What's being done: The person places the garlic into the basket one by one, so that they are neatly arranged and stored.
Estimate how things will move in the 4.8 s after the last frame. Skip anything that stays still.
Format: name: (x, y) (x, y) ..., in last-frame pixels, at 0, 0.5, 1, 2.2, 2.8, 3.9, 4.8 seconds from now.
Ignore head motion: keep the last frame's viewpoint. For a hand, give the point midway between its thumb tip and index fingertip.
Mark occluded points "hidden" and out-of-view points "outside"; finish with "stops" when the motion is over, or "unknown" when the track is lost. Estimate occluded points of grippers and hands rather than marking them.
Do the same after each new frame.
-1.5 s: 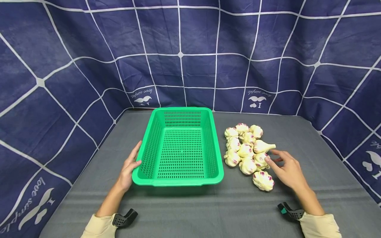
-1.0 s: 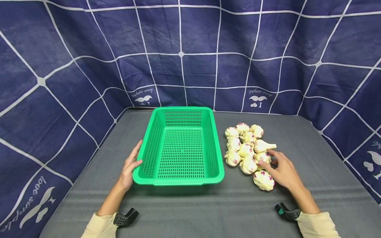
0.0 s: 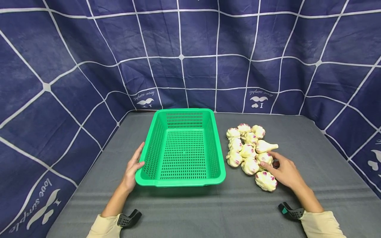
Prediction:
white garlic bulb with purple marks: (265, 160) (271, 161) (273, 158) (265, 154) (256, 148) (229, 137) (210, 127)
right hand: (265, 158) (272, 161) (276, 159) (265, 156) (256, 152) (231, 139) (210, 129)

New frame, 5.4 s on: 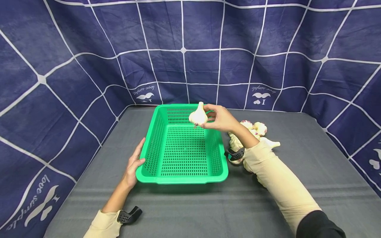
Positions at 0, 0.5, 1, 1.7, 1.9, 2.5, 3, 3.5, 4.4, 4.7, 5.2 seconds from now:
white garlic bulb with purple marks: (199, 117) (188, 115) (181, 116) (173, 119) (172, 121) (174, 126) stops
right hand: (198, 118) (187, 115) (180, 117) (170, 120) (169, 120) (172, 125) (174, 124) (170, 125) (170, 119) (170, 117) (178, 114)

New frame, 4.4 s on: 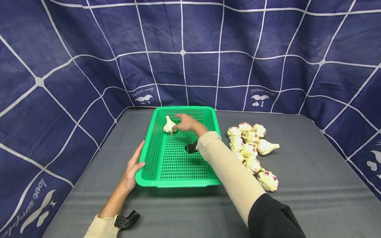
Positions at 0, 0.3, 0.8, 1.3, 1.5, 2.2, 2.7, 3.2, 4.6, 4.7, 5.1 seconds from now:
white garlic bulb with purple marks: (268, 180) (268, 180) (268, 180) (268, 180) (268, 180) (268, 180) (268, 180) (268, 180) (269, 180) (269, 179) (263, 174)
right hand: (170, 121) (169, 119) (178, 116) (198, 117) (208, 120) (239, 140) (255, 155) (269, 179) (270, 184) (269, 183) (263, 179)

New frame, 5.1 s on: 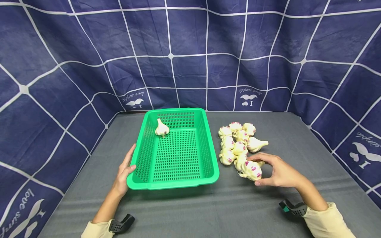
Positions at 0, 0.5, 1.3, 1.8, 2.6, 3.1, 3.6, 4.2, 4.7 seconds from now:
white garlic bulb with purple marks: (252, 170) (246, 164) (231, 153) (219, 146) (203, 132) (195, 129) (189, 125) (181, 120) (176, 121)
right hand: (251, 175) (246, 169) (231, 159) (218, 147) (204, 131) (193, 128) (188, 124) (181, 120) (175, 120)

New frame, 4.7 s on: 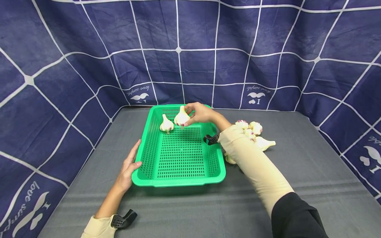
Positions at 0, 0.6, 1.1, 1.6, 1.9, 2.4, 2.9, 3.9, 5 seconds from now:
right hand: (181, 117) (181, 119) (178, 122) (178, 122) (176, 121) (179, 118) (178, 117) (191, 124) (222, 139)

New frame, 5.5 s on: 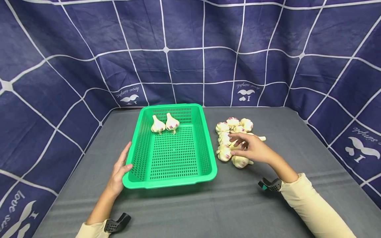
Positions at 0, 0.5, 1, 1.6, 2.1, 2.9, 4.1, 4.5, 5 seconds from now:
right hand: (229, 146) (242, 157) (243, 162) (241, 162) (241, 163) (243, 161) (244, 160) (243, 161) (240, 156)

